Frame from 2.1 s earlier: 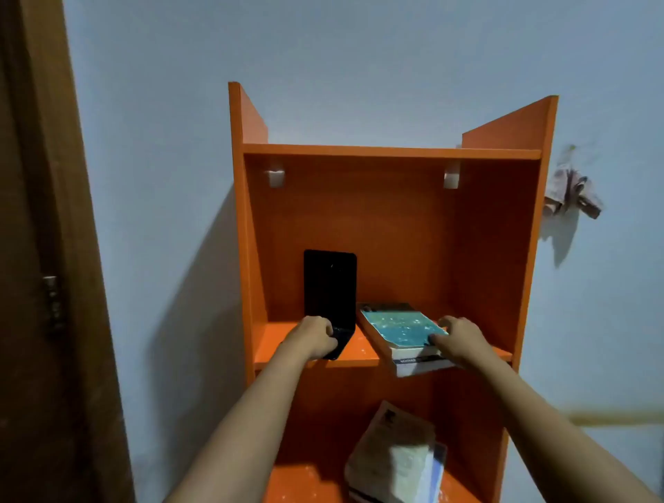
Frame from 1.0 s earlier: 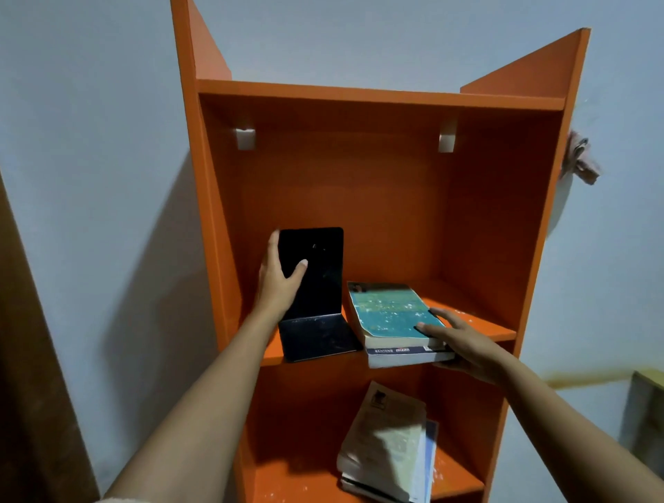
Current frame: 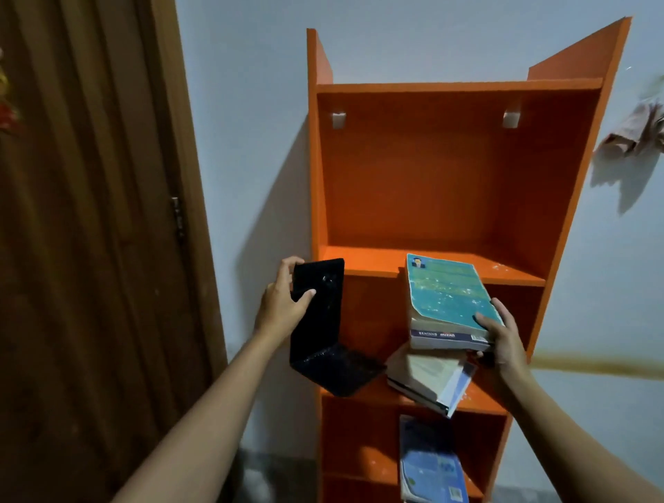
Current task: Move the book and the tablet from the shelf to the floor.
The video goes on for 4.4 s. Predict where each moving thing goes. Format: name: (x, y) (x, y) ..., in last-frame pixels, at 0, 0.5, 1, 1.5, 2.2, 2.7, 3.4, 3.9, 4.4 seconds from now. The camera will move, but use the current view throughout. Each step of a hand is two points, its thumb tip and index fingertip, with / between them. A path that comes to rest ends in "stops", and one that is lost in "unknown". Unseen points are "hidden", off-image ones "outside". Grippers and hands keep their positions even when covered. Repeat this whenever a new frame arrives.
black L-shaped tablet-like stand: (324, 332) (196, 501) outside outside outside outside outside stops
book stack with teal cover: (448, 299) (312, 445) outside outside outside stops
left hand: (313, 291)/(305, 264) (165, 456)/(158, 419) outside outside outside outside outside outside (235, 438)/(228, 433)
right hand: (470, 319)/(484, 296) (334, 452)/(340, 419) outside/(252, 491) outside outside outside outside outside/(225, 494) (283, 424)/(280, 412)

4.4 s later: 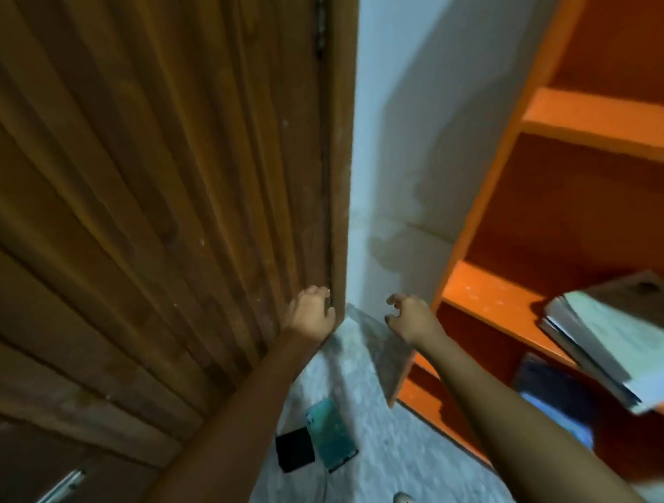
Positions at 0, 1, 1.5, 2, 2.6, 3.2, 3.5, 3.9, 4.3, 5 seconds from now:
thick book stack with cream cover: (614, 337) (614, 337) (623, 330) (630, 352) (639, 362) (574, 413) (423, 407) (353, 414) (356, 428) (346, 455)
thin books with blue cover: (557, 402) (557, 402) (544, 422) (531, 437) (527, 436) (441, 418) (337, 417) (269, 445) (282, 436) (309, 437)
left hand: (332, 308)/(327, 299) (516, 426)/(503, 402) (506, 437)/(503, 410) (504, 439)/(499, 403) (508, 418)/(504, 401) (423, 406)/(417, 378) (325, 412)/(319, 388) (251, 448)/(240, 430) (268, 448)/(256, 433) (295, 443)/(281, 429)
right hand: (386, 316)/(387, 301) (650, 352)/outside (637, 358)/outside (640, 382)/outside (650, 397)/outside (590, 457)/(609, 420) (440, 437)/(454, 397) (368, 421)/(369, 396) (368, 431)/(367, 411) (355, 453)/(354, 439)

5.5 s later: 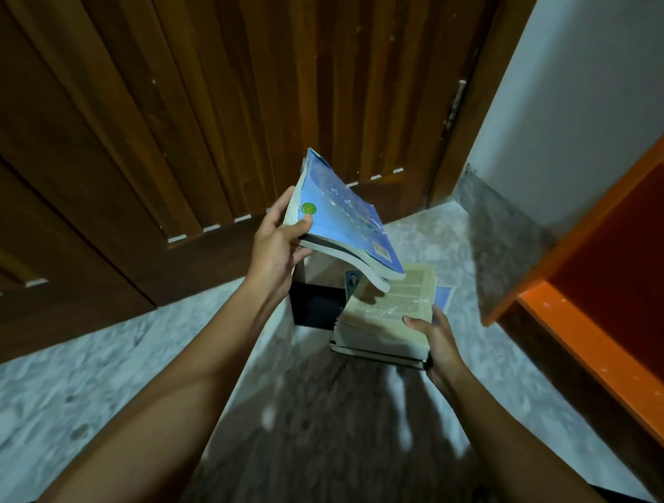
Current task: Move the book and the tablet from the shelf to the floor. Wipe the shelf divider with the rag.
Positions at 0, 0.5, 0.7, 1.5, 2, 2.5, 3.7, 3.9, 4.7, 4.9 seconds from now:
thick book stack with cream cover: (389, 314) (380, 311) (380, 314) (378, 350) (378, 350) (378, 350) hidden hidden hidden hidden
thin books with blue cover: (342, 221) (351, 229) (362, 236) (377, 286) (382, 291) (381, 285) hidden hidden hidden hidden
left hand: (313, 222)/(297, 191) (321, 235)/(307, 209) (332, 243)/(319, 217) (346, 311)/(334, 289) (359, 330)/(349, 308) (364, 319)/(347, 302) unknown
right hand: (402, 321)/(412, 300) (393, 321)/(398, 302) (394, 321)/(402, 307) (420, 319)/(415, 312) (407, 329)/(418, 311) (400, 321)/(410, 310) unknown

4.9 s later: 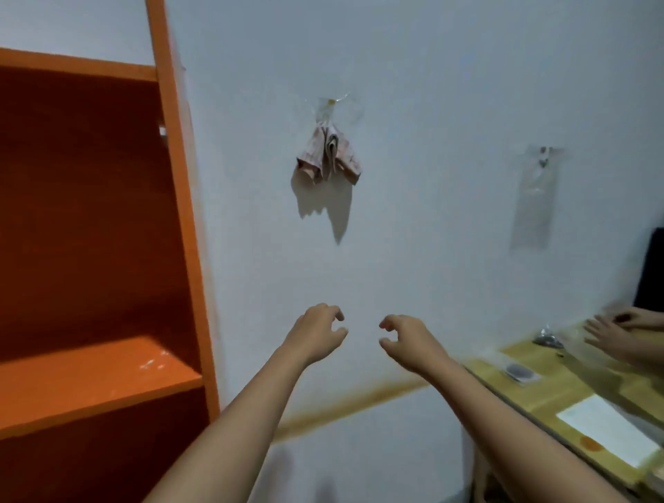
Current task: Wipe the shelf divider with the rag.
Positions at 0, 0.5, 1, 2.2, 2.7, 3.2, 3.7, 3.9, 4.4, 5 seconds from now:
pink checked rag: (328, 154) (328, 154) (331, 156) (376, 243) (288, 321) (6, 437) outside outside outside (13, 313)
left hand: (345, 325)/(341, 317) (319, 146)/(321, 146) (318, 147)/(320, 138) (373, 219)/(377, 204) (278, 279)/(278, 251) outside outside outside outside outside
right hand: (382, 336)/(381, 323) (373, 175)/(369, 172) (346, 143)/(344, 128) (388, 202)/(381, 201) (322, 259)/(301, 266) (26, 355)/(18, 364) outside outside outside (5, 277)/(1, 261)

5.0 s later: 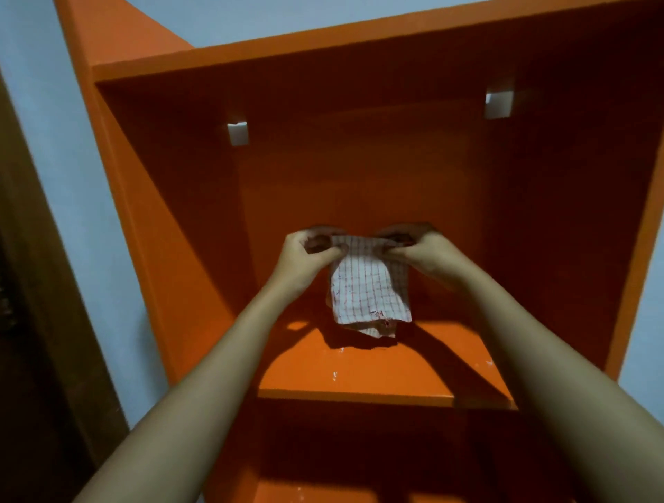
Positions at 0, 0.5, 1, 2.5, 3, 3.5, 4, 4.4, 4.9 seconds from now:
pink checked rag: (369, 284) (452, 299) (481, 308) (450, 360) (340, 362) (344, 327) (355, 308) (328, 327) (271, 386)
left hand: (345, 250)/(348, 236) (422, 266)/(434, 255) (460, 297)/(467, 287) (300, 335)/(297, 323) (277, 344)/(275, 334) (266, 343)/(267, 335) (236, 346)/(239, 342) (175, 309)/(136, 273) (171, 315)/(137, 279)
right hand: (375, 252)/(370, 237) (471, 265)/(464, 261) (502, 296)/(498, 292) (441, 346)/(441, 332) (336, 350)/(336, 350) (342, 309)/(333, 309) (349, 295)/(341, 295) (316, 317)/(305, 315) (255, 373)/(252, 365)

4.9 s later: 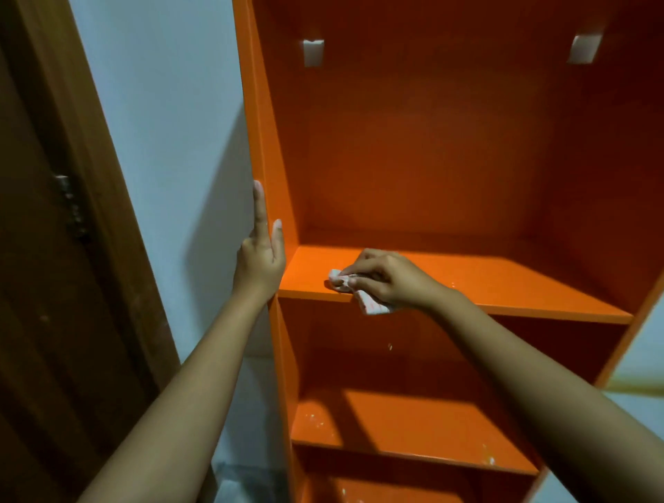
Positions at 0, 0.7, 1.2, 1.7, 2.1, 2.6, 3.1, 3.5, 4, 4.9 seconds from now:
pink checked rag: (360, 292) (451, 282) (350, 292) (475, 247) (477, 262) (335, 282) (343, 245) (316, 259) (309, 295) (377, 365)
left hand: (279, 223)/(249, 186) (278, 227)/(251, 187) (278, 226)/(253, 186) (277, 229)/(253, 196) (273, 226)/(247, 197) (277, 229)/(250, 196) (279, 229)/(252, 192) (284, 228)/(261, 192) (282, 236)/(256, 190) (283, 308)/(263, 269)
right hand: (348, 280)/(339, 276) (451, 266)/(455, 258) (338, 275)/(336, 267) (475, 229)/(469, 224) (479, 241)/(467, 243) (328, 265)/(319, 268) (337, 230)/(328, 233) (302, 248)/(292, 249) (295, 277)/(289, 277) (380, 346)/(375, 340)

